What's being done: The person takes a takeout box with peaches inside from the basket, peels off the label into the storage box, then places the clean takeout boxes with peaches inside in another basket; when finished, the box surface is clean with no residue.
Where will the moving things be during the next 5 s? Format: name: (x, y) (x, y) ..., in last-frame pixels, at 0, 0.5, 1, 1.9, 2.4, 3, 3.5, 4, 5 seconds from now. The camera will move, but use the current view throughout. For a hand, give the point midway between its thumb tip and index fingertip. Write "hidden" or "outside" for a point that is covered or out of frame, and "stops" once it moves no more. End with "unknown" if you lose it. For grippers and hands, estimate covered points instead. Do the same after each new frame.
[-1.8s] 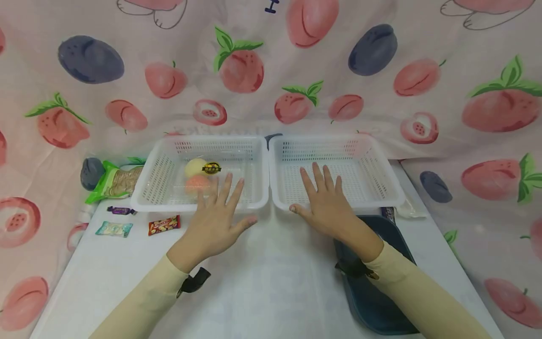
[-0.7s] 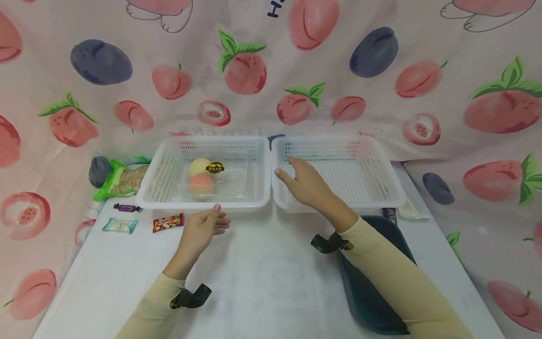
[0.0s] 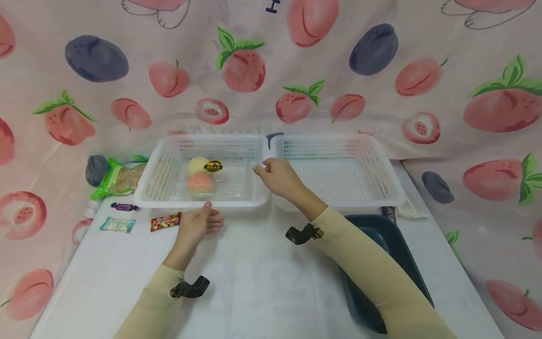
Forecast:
clear plastic takeout box with two peaches: (213, 172) (213, 172) (213, 172) (211, 173) (209, 172) (211, 172) (217, 168) (226, 167) (255, 205)
black and gold sticker label: (213, 166) (213, 166) (213, 166) (211, 166) (208, 165) (211, 166) (217, 160) (226, 159) (259, 198)
right hand: (260, 165) (247, 172) (240, 182) (239, 179) (239, 174) (243, 172) (251, 173) (268, 173) (305, 208)

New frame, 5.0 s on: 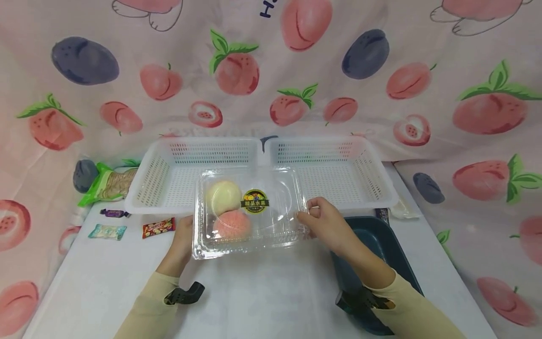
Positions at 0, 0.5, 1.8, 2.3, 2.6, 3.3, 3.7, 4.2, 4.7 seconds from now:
clear plastic takeout box with two peaches: (251, 209) (259, 236) (268, 269) stops
black and gold sticker label: (255, 202) (263, 230) (269, 260) stops
right hand: (301, 211) (308, 234) (311, 267) (313, 270) (313, 269) (322, 246) (323, 225) (306, 219) (288, 225)

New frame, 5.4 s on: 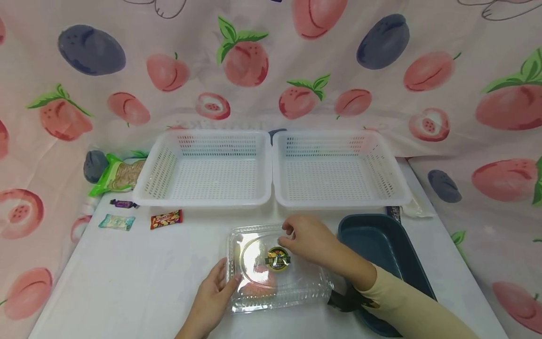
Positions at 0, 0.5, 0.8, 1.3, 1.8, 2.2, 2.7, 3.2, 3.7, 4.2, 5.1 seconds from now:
black and gold sticker label: (278, 259) (278, 259) (277, 260) (277, 260) (277, 260) (277, 259) (276, 257) (293, 236) (320, 226) (347, 226) (372, 250)
right hand: (284, 236) (283, 250) (283, 254) (284, 254) (284, 251) (283, 250) (283, 246) (299, 225) (324, 219) (352, 221) (376, 245)

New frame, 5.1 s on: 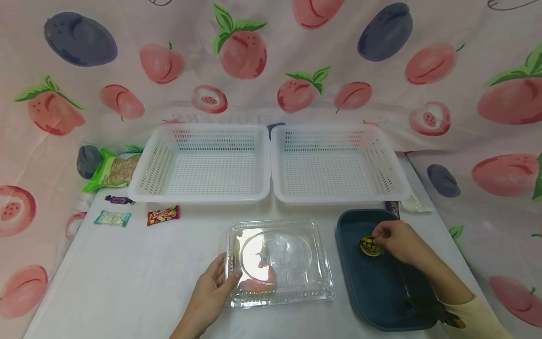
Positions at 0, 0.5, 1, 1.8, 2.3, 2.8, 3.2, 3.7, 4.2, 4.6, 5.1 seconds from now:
black and gold sticker label: (371, 246) (368, 255) (365, 255) (363, 253) (362, 253) (362, 253) (362, 253) (368, 255) stops
right hand: (375, 240) (372, 248) (369, 249) (366, 248) (366, 253) (364, 252) (365, 252) (366, 221) (408, 164) (412, 176) (407, 182)

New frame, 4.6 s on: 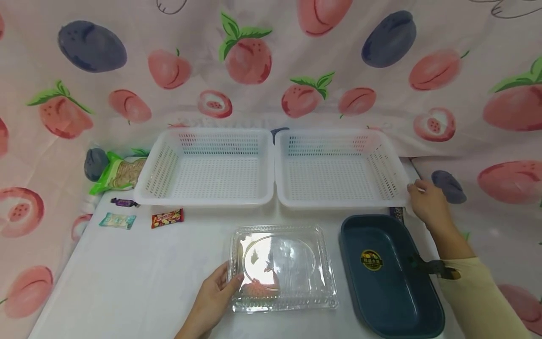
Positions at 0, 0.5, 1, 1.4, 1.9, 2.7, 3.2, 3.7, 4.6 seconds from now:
clear plastic takeout box with two peaches: (281, 267) (281, 268) (281, 272) (283, 270) (285, 249) (298, 202) (313, 182) (323, 168) (331, 167)
left hand: (240, 265) (240, 264) (238, 265) (237, 261) (237, 240) (251, 194) (267, 180) (280, 165) (298, 162)

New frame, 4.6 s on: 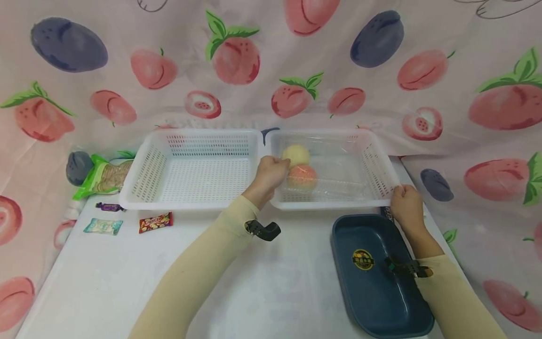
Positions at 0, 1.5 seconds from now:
left hand: (289, 163) (293, 173)

